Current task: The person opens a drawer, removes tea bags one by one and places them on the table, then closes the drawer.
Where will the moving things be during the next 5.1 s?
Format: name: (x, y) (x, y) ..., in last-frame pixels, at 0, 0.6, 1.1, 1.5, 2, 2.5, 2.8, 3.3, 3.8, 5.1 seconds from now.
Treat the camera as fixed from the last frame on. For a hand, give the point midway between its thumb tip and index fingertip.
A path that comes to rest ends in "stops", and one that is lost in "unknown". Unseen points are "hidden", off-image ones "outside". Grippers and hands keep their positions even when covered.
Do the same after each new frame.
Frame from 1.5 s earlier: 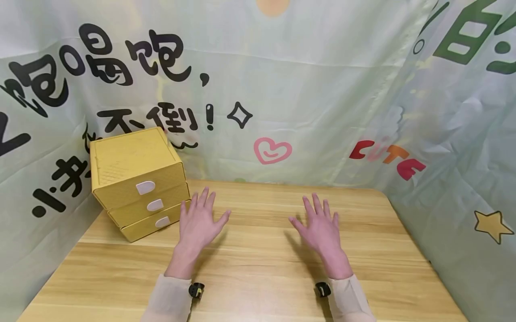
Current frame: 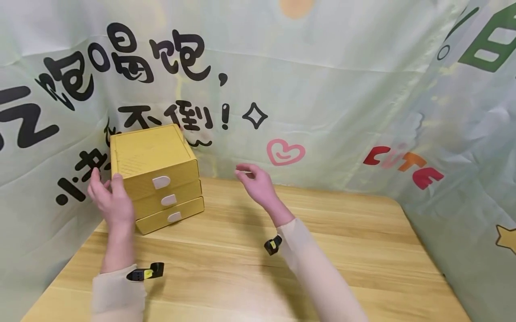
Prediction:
yellow three-drawer organizer: (156, 178) (156, 178) (157, 179) (160, 180) (188, 184) (225, 185) (246, 184) (269, 182) (269, 183) (267, 177)
yellow drawer with white handle: (160, 182) (160, 182) (160, 182) (163, 184) (189, 190) (225, 194) (246, 193) (269, 191) stops
left hand: (106, 170) (114, 170) (113, 170) (116, 169) (146, 172) (191, 170) (213, 168) (239, 164) (240, 164) (236, 173)
right hand: (239, 169) (202, 162) (199, 160) (200, 166) (228, 176) (265, 186) (285, 189) (308, 189) (309, 190) (297, 186)

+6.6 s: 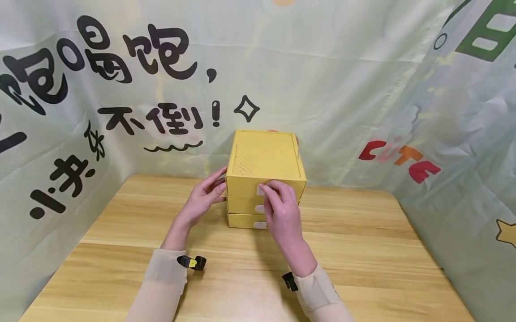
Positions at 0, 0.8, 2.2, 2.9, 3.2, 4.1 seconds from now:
yellow drawer with white handle: (264, 190) (265, 191) (266, 202) (266, 212) stops
right hand: (267, 190) (268, 191) (268, 219) (265, 236) (266, 235) (282, 196)

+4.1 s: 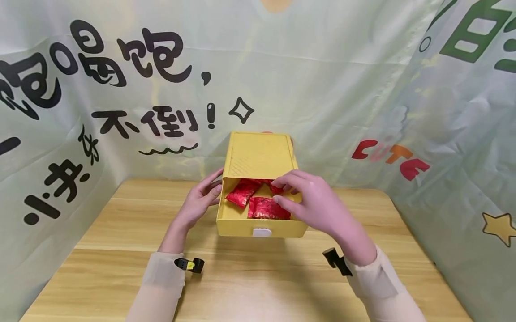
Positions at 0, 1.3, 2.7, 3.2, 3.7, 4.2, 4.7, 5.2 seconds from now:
red tea bag packet: (268, 208) (267, 208) (282, 177) (310, 168) (325, 174) (328, 186) (338, 193) (350, 201)
right hand: (278, 196) (269, 212) (293, 171) (322, 164) (338, 169) (341, 182) (351, 188) (363, 198)

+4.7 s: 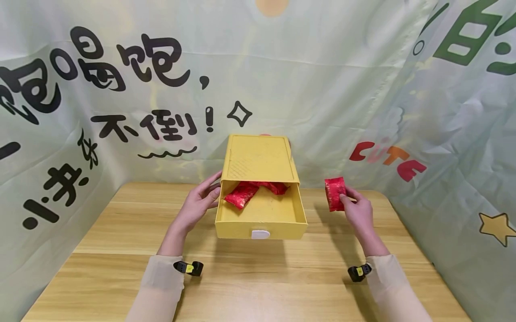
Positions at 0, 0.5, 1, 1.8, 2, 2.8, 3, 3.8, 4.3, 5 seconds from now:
red tea bag packet: (336, 194) (348, 203) (354, 212) (354, 213) (354, 213) hidden hidden (356, 213) stops
red tea bag packet: (275, 188) (275, 188) (275, 188) (275, 188) (275, 188) (275, 188) (275, 188) (275, 188) (275, 188) (264, 184)
right hand: (349, 190) (361, 200) (368, 209) (373, 209) (376, 203) (351, 175) (343, 173) (291, 190) (278, 196) (273, 195)

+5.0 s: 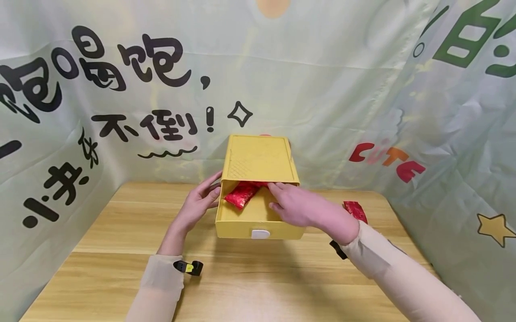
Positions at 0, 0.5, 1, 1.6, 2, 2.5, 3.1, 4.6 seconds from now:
red tea bag packet: (264, 184) (263, 185) (266, 190) (264, 191) (263, 194) (263, 197) (272, 189) (333, 190)
right hand: (273, 195) (275, 197) (275, 198) (275, 196) (274, 194) (277, 198) (290, 192) (350, 198)

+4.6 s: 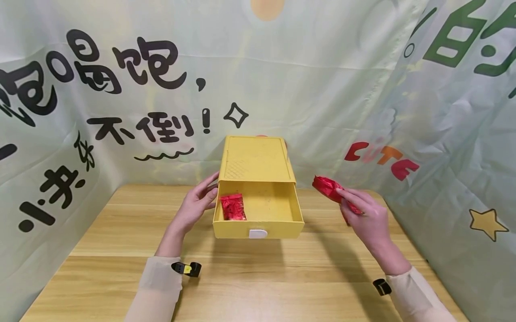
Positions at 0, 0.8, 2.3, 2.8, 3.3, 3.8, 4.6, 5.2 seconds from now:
red tea bag packet: (328, 189) (337, 203) (333, 209) (334, 208) (333, 210) (333, 210) hidden hidden
right hand: (345, 197) (350, 209) (339, 222) (338, 223) (337, 222) (331, 208) (316, 197) (294, 195)

